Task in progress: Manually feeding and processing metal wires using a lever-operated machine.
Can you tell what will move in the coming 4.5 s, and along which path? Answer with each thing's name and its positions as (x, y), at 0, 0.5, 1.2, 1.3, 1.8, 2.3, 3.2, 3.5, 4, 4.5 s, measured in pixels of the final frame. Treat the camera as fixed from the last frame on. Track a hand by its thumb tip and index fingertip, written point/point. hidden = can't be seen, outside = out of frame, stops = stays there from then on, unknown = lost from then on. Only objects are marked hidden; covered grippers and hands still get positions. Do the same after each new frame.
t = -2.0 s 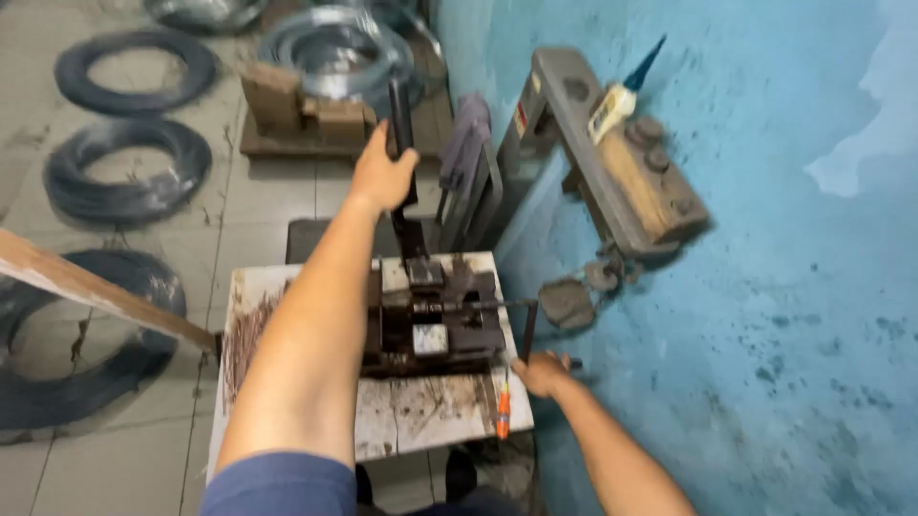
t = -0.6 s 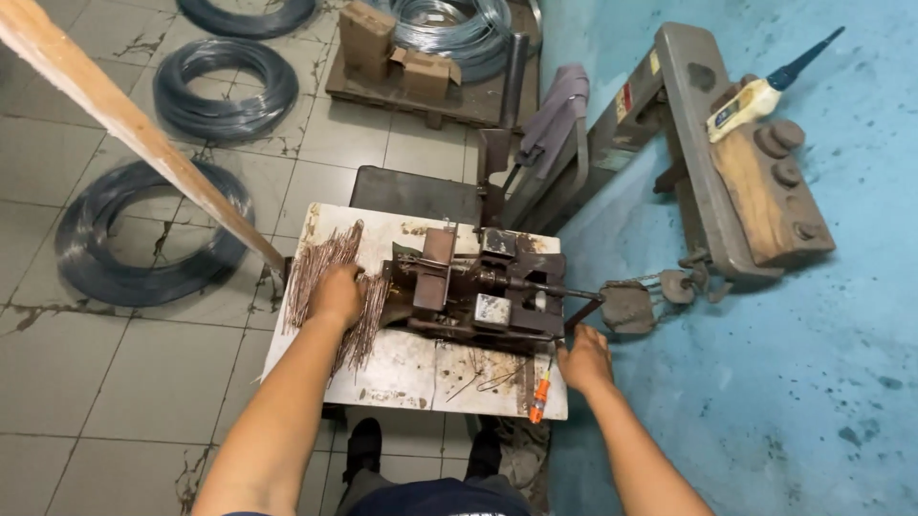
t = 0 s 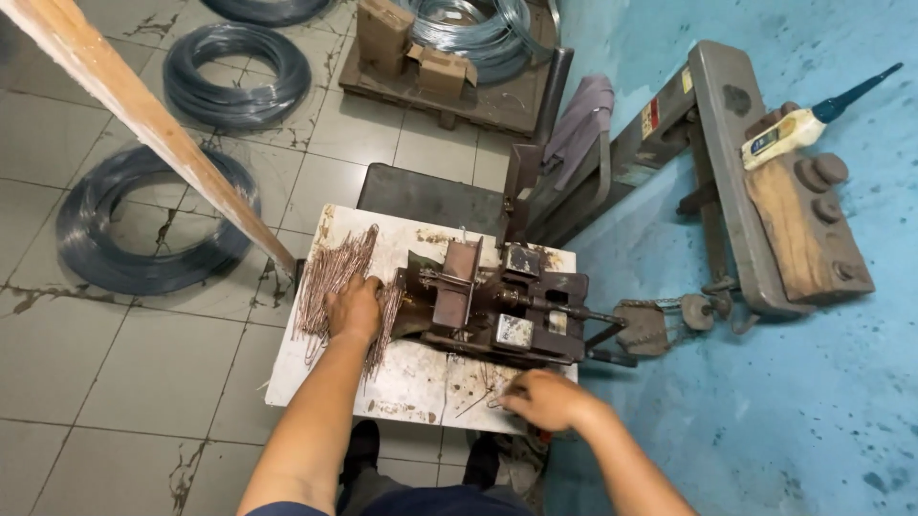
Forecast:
metal crank handle: (600, 348) (600, 348) (600, 348) (600, 348) (600, 348) (600, 348) (600, 348) (600, 348) (595, 329) (598, 344)
bent copper wire piece: hidden (374, 287) (397, 286) (406, 284) (492, 283) (494, 285) stops
left hand: (381, 307)/(379, 284) (386, 287)/(384, 286) (358, 246)/(349, 247) (369, 252)/(360, 246) (447, 279)/(448, 270) (481, 312)/(479, 283) (476, 304)/(466, 301) (455, 298)/(473, 289) (453, 295)/(474, 282) (452, 298)/(476, 278)
right hand: (496, 399)/(504, 398) (408, 368)/(410, 358) (420, 323)/(411, 319) (445, 321)/(436, 313) (542, 298)/(537, 298) (532, 295)/(526, 295) (474, 355)/(472, 357) (514, 346)/(504, 333) (590, 323)/(600, 312) (591, 332)/(598, 346)

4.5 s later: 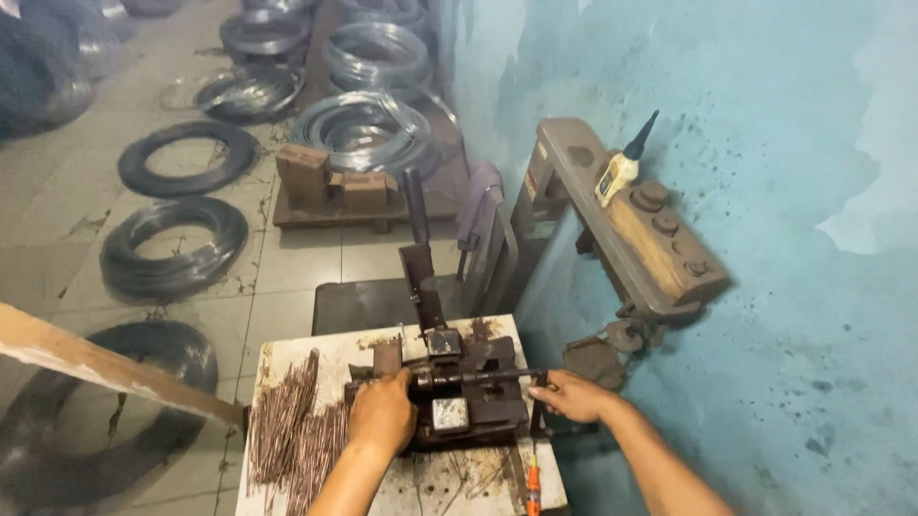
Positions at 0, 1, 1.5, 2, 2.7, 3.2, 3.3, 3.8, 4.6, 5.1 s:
black-handled machine lever: (419, 226) (419, 226) (422, 235) (464, 443) (465, 454) stops
metal crank handle: (539, 398) (536, 394) (531, 408) (574, 410) (537, 388) (574, 371) (550, 328) (537, 390) (546, 311) (524, 311)
left hand: (385, 402)/(406, 374) (414, 296)/(401, 294) (447, 194)/(444, 205) (497, 458)/(477, 469) (493, 476)/(479, 480) (496, 481)/(482, 484) (491, 481)/(481, 484) (495, 477)/(481, 483) (496, 484)/(481, 486) (503, 484)/(486, 484)
right hand: (529, 390)/(542, 401) (531, 402)/(529, 381) (535, 444)/(529, 414) (603, 436)/(590, 422) (548, 419)/(535, 403) (599, 388)/(576, 368) (570, 322)/(554, 304) (539, 419)/(535, 407) (563, 308)/(552, 278) (541, 322)/(527, 287)

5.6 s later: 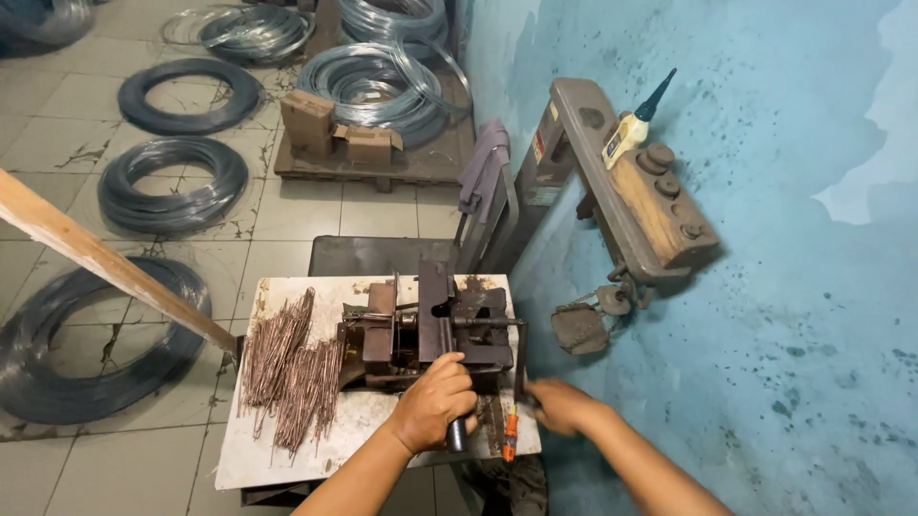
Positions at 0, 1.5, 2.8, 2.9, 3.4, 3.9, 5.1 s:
black-handled machine lever: (452, 386) (454, 384) (456, 358) (459, 337) (448, 216) (429, 170) (424, 161)
metal crank handle: (521, 377) (564, 312) (528, 378) (532, 376) (545, 373) (542, 373) (522, 336)
left hand: (480, 408)/(464, 410) (483, 409)/(467, 410) (490, 383)/(473, 377) (491, 355)/(475, 357) (473, 186)/(452, 210) (439, 160)/(431, 155) (327, 322)/(335, 311)
right hand: (535, 413)/(520, 388) (591, 324)/(577, 304) (517, 400)/(539, 418) (520, 397)/(542, 411) (529, 391)/(550, 413) (528, 389)/(549, 411) (515, 369)/(520, 344)

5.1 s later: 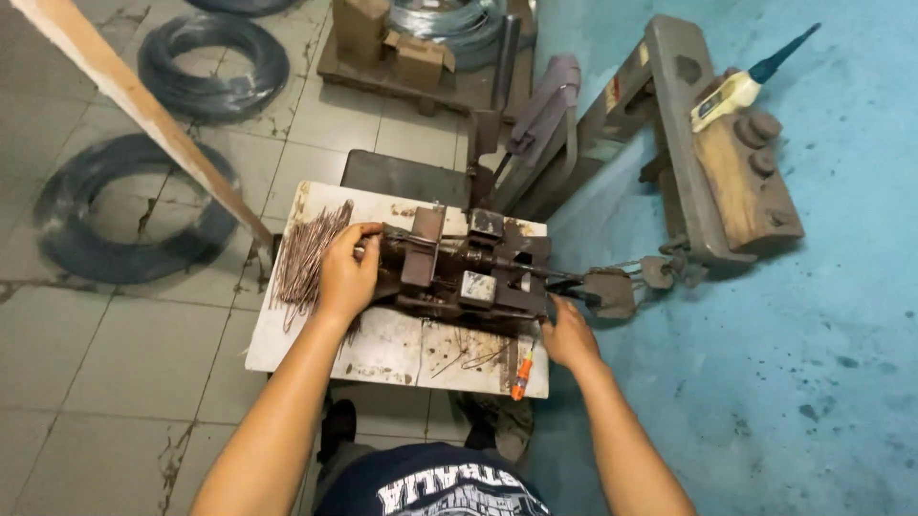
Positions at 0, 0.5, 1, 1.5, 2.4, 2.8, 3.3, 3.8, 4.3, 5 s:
metal crank handle: (559, 291) (569, 295) (569, 295) (569, 295) (569, 295) (569, 295) (569, 295) (569, 295) (567, 293) (569, 236)
bent copper wire piece: hidden hidden hidden (352, 276) (463, 241) (473, 248) (467, 255) (455, 250) stops
left hand: (375, 239)/(383, 230) (341, 299)/(336, 284) (354, 295)/(350, 292) (355, 252)/(348, 251) (417, 240)/(420, 228) (438, 259)/(445, 239) (453, 269)/(452, 249) (437, 270)/(440, 254) (437, 272)/(440, 251) (434, 277)/(449, 239)
right hand: (544, 322)/(553, 298) (389, 337)/(387, 328) (358, 321)/(359, 307) (357, 296)/(355, 285) (515, 259)/(513, 254) (513, 256)/(508, 254) (490, 263)/(486, 263) (439, 321)/(444, 321) (566, 310)/(580, 292) (558, 289)/(565, 241)

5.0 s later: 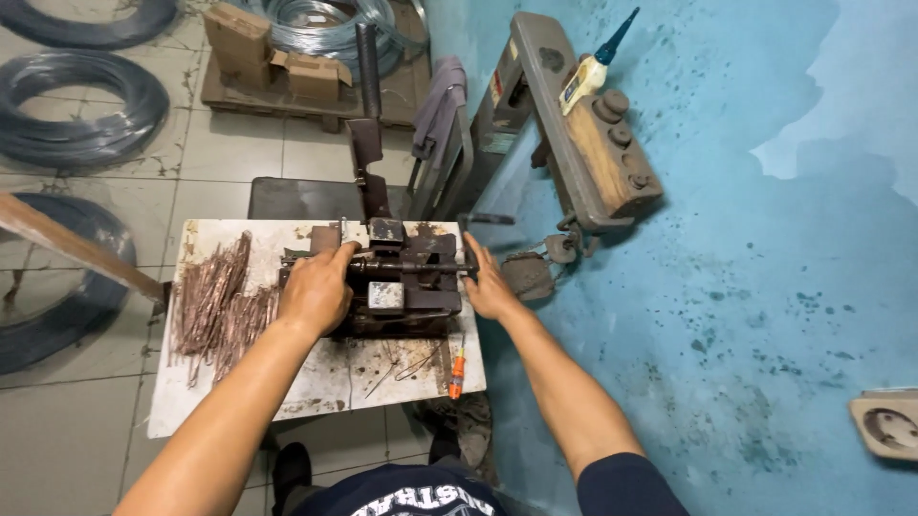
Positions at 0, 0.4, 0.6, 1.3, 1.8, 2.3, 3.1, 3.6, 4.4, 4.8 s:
black-handled machine lever: (370, 93) (370, 93) (370, 93) (370, 93) (370, 93) (370, 93) (373, 99) (393, 279) (400, 333) (402, 328)
metal crank handle: (469, 229) (471, 283) (474, 280) (472, 289) (469, 290) (466, 296) (470, 309) (494, 316) (471, 289) (504, 285)
left hand: (342, 295)/(351, 253) (342, 293)/(351, 252) (344, 293)/(349, 251) (353, 276)/(346, 237) (349, 259)/(341, 247) (348, 169)/(340, 168) (401, 61)/(385, 60) (435, 271)/(412, 284) (426, 344)/(417, 348) (428, 347)/(418, 348)
right hand: (469, 282)/(466, 234) (470, 299)/(472, 300) (471, 307)/(468, 283) (451, 330)/(461, 288) (450, 331)/(460, 295) (449, 331)/(455, 316) (463, 333)/(460, 316) (517, 351)/(507, 332) (474, 322)/(474, 313) (534, 307)/(523, 295)

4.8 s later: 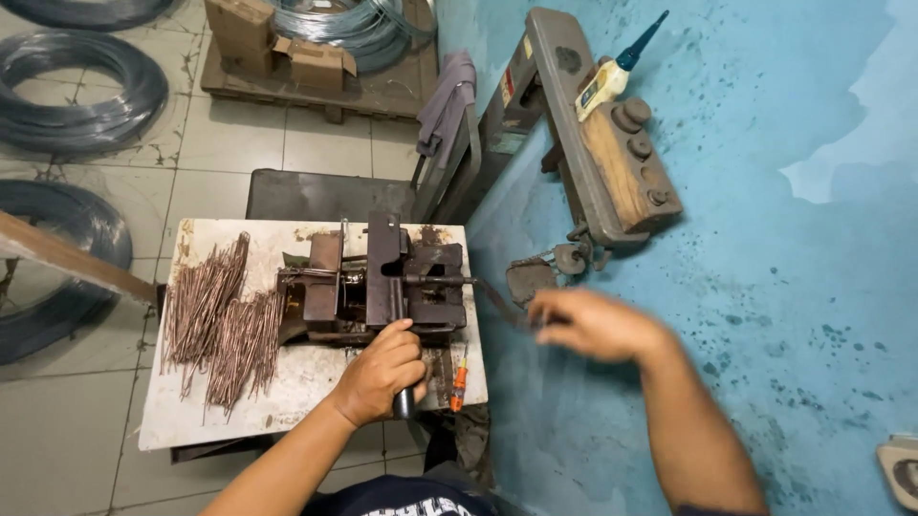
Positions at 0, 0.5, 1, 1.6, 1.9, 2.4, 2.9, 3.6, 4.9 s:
black-handled machine lever: (400, 351) (400, 356) (400, 355) (399, 356) (398, 355) (397, 355) (398, 353) (399, 350) (380, 120)
metal crank handle: (509, 314) (478, 292) (505, 249) (479, 356) (502, 237) (471, 334) (497, 219) (471, 328) (488, 327)
left hand: (428, 377)/(417, 378) (429, 379)/(416, 379) (426, 381)/(415, 381) (426, 380)/(413, 379) (427, 381)/(413, 382) (426, 379)/(411, 380) (429, 377)/(414, 378) (428, 375)/(412, 374) (395, 113)/(376, 85)
right hand: (540, 339)/(529, 323) (470, 308)/(468, 306) (537, 249)/(537, 241) (488, 391)/(485, 365) (526, 234)/(535, 224) (473, 362)/(476, 354) (513, 213)/(512, 192) (461, 365)/(473, 339) (472, 340)/(485, 353)

